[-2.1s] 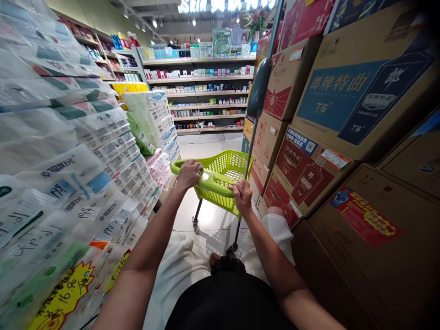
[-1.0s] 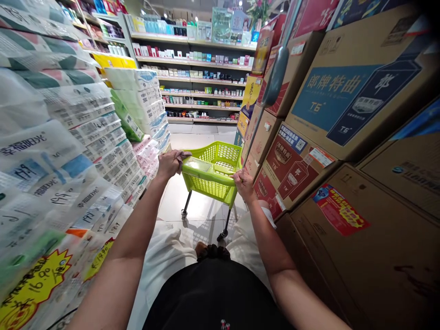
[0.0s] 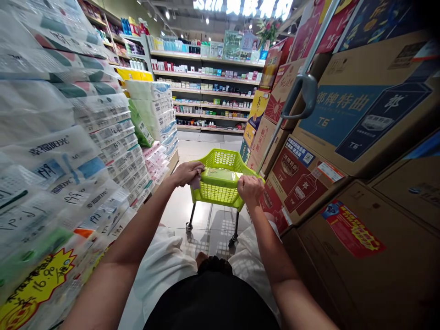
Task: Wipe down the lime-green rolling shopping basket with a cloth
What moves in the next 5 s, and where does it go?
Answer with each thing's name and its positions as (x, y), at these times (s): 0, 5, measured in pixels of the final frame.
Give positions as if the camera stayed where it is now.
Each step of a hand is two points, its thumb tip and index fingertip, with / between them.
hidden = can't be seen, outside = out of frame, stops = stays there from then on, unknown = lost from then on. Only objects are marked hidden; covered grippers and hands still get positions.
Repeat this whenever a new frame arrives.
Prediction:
right hand: (242, 177)/(241, 184) (227, 189)/(224, 195)

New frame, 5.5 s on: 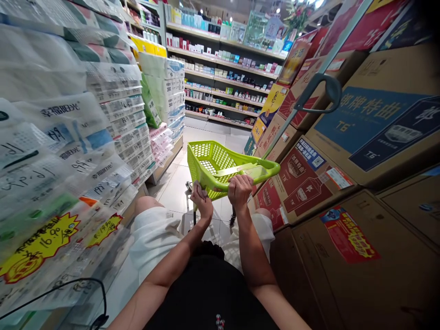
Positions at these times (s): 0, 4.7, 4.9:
small pinkish cloth: (199, 191) (211, 193) (205, 200)
left hand: (205, 191)/(197, 180) (216, 200)/(212, 192) (210, 201)/(204, 192)

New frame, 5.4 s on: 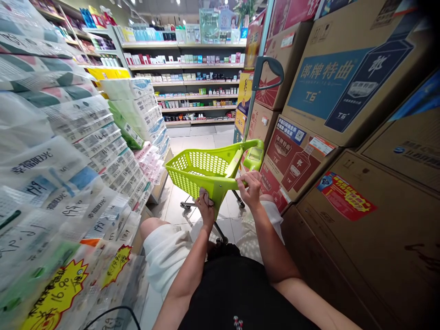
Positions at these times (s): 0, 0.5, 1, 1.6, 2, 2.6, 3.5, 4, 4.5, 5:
small pinkish cloth: (206, 196) (208, 195) (209, 198) (204, 177) (196, 174) (209, 190) (211, 196) (213, 201) (207, 197) (217, 212)
left hand: (209, 205)/(205, 193) (212, 204)/(207, 192) (211, 203)/(206, 192) (208, 187)/(207, 178) (199, 180)/(198, 170) (209, 192)/(204, 186) (212, 202)/(213, 196) (214, 208)/(214, 205) (210, 204)/(208, 201) (218, 214)/(218, 212)
right hand: (239, 180)/(238, 185) (231, 182)/(234, 182) (233, 184)/(235, 184) (234, 184)/(235, 183) (234, 184)/(234, 183) (234, 185)/(235, 183) (235, 184)/(235, 182) (234, 185)/(235, 183) (254, 175)/(253, 182) (244, 181)/(243, 181)

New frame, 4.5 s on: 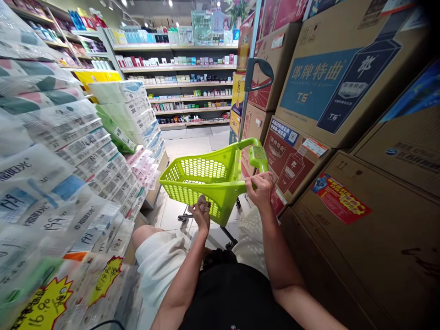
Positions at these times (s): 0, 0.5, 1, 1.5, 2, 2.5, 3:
lime-green rolling shopping basket: (206, 181) (206, 182) (205, 183) (203, 186) (199, 188) stops
small pinkish cloth: (201, 203) (212, 218) (213, 218) (211, 208) (199, 210) (201, 208) (191, 219)
left hand: (205, 210)/(202, 207) (213, 220)/(213, 218) (213, 218)/(213, 218) (210, 213)/(210, 213) (200, 212)/(201, 213) (201, 212)/(202, 213) (191, 217)/(191, 217)
right hand: (248, 180)/(247, 187) (238, 186)/(237, 187) (239, 186)/(239, 185) (242, 179)/(242, 183) (223, 187)/(224, 186) stops

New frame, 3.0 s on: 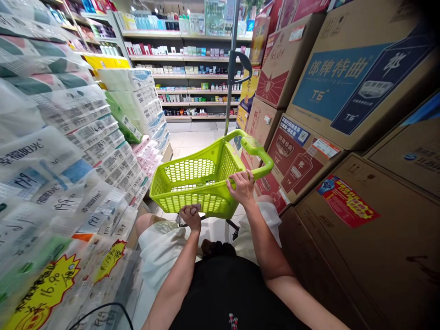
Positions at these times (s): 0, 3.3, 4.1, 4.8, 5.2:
small pinkish cloth: (193, 209) (167, 205) (166, 192) (165, 181) (202, 178)
left hand: (193, 206)/(193, 207) (170, 199)/(163, 203) unknown
right hand: (228, 179)/(229, 180) (228, 181)/(228, 180) (228, 181)/(229, 180) (230, 183)/(229, 179) (252, 183)/(248, 171)

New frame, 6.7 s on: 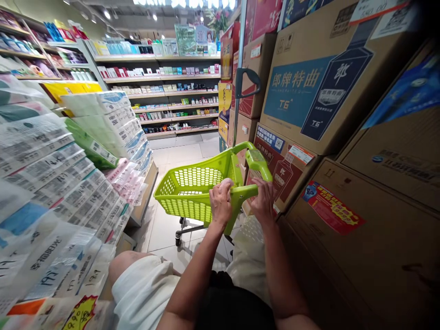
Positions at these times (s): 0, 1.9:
right hand: (257, 197)/(251, 181) (253, 201)/(245, 190)

